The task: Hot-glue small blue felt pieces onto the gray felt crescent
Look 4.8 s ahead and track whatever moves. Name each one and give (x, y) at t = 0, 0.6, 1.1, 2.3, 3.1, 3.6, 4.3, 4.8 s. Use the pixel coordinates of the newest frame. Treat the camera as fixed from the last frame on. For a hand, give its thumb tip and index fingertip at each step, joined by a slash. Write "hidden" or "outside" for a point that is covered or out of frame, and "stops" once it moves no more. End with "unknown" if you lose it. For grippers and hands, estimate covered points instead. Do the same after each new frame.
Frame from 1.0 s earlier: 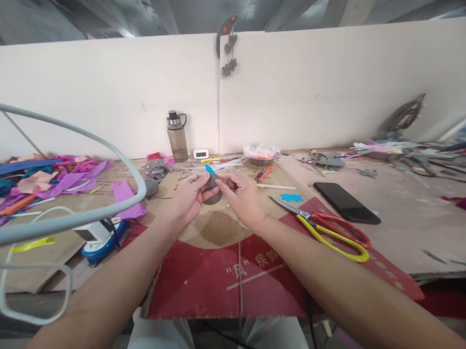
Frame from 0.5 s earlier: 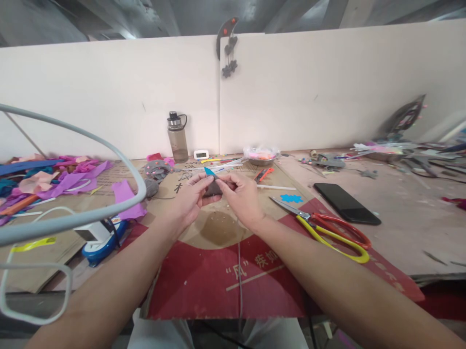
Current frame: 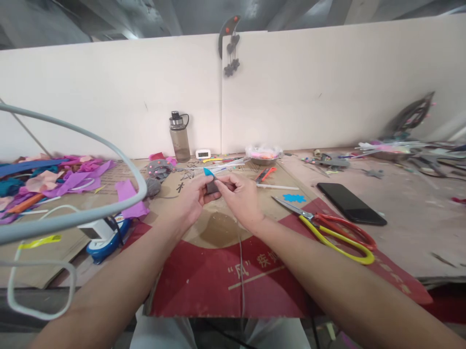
gray felt crescent with blue tip and string: (212, 186) (212, 185) (213, 183) (217, 190) (217, 188) (217, 188) (219, 175) (221, 181)

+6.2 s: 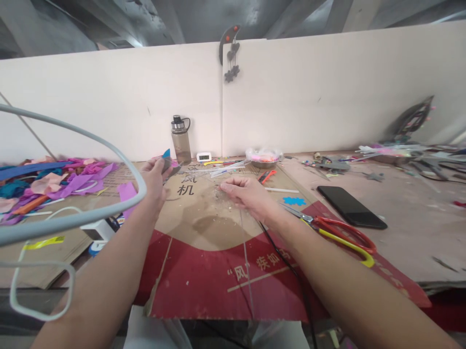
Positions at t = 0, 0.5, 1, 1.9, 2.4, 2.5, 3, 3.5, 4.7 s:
gray felt crescent with blue tip and string: (167, 164) (168, 163) (191, 171) (201, 175) stops
blue hot glue gun: hidden (238, 190) (236, 183) (230, 167) (226, 171) (226, 171) (226, 171) (228, 170) (230, 168)
left hand: (164, 157)/(163, 160) (163, 156)/(162, 160) (185, 162)/(184, 165) (193, 166)/(192, 166) stops
right hand: (220, 185)/(221, 191) (238, 191)/(249, 198) unknown

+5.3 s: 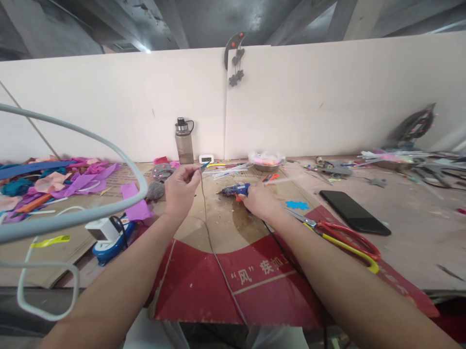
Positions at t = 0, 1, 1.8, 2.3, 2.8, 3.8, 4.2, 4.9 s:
gray felt crescent with blue tip and string: (202, 169) (214, 178) (214, 181) (215, 183) (217, 186) (218, 185) (216, 188) (220, 193)
blue hot glue gun: (238, 191) (227, 192) (227, 192) (227, 192) (227, 192) (227, 192) (227, 192) hidden
left hand: (200, 172)/(200, 170) (215, 175)/(213, 176) (214, 176)/(209, 179) (213, 177)/(209, 179) (216, 180)/(213, 180) (216, 179)/(215, 179) (215, 180)/(213, 181) (220, 185)/(217, 184)
right hand: (239, 193)/(246, 194) (222, 177)/(223, 183) (224, 176)/(222, 178) (224, 176)/(221, 180) (226, 182)/(226, 187) (226, 183)/(227, 187) (225, 185)/(224, 188) (219, 187)/(217, 180)

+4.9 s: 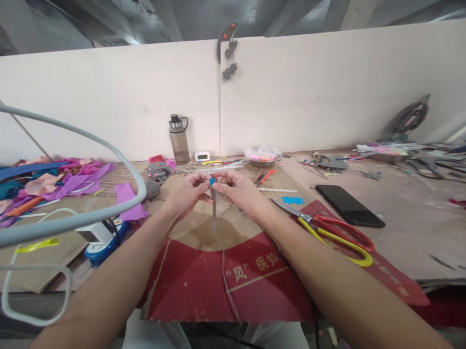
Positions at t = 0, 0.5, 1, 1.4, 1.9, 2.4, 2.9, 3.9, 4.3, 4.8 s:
gray felt crescent with blue tip and string: (213, 191) (216, 189) (210, 177) (203, 177) (196, 178) stops
blue hot glue gun: hidden hidden hidden hidden (235, 192) (237, 182) (234, 163) (219, 174) stops
left hand: (213, 182)/(211, 181) (220, 183)/(220, 181) (210, 175)/(208, 174) (201, 170)/(196, 170) (190, 169)/(183, 170) (188, 168)/(183, 169) (190, 173)/(186, 174) (195, 173)/(193, 172) stops
right hand: (212, 184)/(210, 178) (219, 176)/(221, 181) (218, 179)/(218, 175) (216, 187)/(213, 194) (234, 193)/(244, 199) (239, 189)/(240, 189) (229, 179)/(227, 169) (218, 187)/(214, 176) stops

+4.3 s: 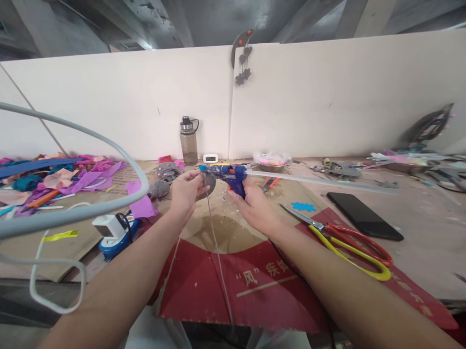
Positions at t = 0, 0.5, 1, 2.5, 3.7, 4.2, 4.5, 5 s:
gray felt crescent with blue tip and string: (208, 181) (208, 181) (208, 181) (207, 179) (207, 179) (209, 176) (214, 177) (221, 185)
blue hot glue gun: (233, 175) (233, 176) (233, 175) (237, 174) (243, 172) (245, 187) (255, 191) hidden
left hand: (207, 173)/(205, 173) (207, 173)/(204, 173) (207, 173)/(204, 173) (207, 172)/(204, 173) (207, 171)/(204, 173) (209, 172)/(208, 172) (213, 176)/(216, 175) (223, 181)/(223, 180)
right hand: (232, 189)/(227, 176) (232, 189)/(228, 176) (232, 189)/(228, 177) (234, 189)/(231, 176) (238, 185)/(237, 175) (242, 190)/(253, 194) (222, 181)/(225, 183) (230, 178)/(230, 181)

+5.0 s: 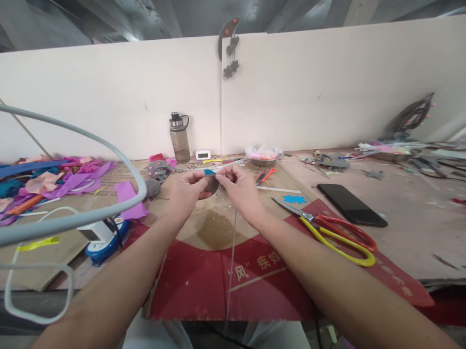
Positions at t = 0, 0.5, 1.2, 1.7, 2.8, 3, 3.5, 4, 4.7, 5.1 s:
gray felt crescent with blue tip and string: (210, 182) (214, 183) (216, 188) (216, 188) (212, 182) (215, 187) (215, 188) (212, 186) (220, 186) (221, 191)
left hand: (212, 178)/(212, 177) (215, 178)/(214, 176) (216, 179)/(217, 176) (215, 177)/(216, 175) (216, 179)/(214, 181) (217, 179)/(216, 181) (219, 180)/(217, 181) (216, 181)/(212, 182) (224, 185)/(224, 181) (224, 187)/(225, 188)
right hand: (219, 175)/(220, 177) (222, 174)/(223, 176) (225, 173)/(222, 175) (226, 176)/(222, 177) (217, 179)/(216, 180) (220, 180)/(218, 179) (221, 180)/(220, 180) (218, 183)/(215, 182) (226, 179)/(226, 182) (226, 177)/(229, 182)

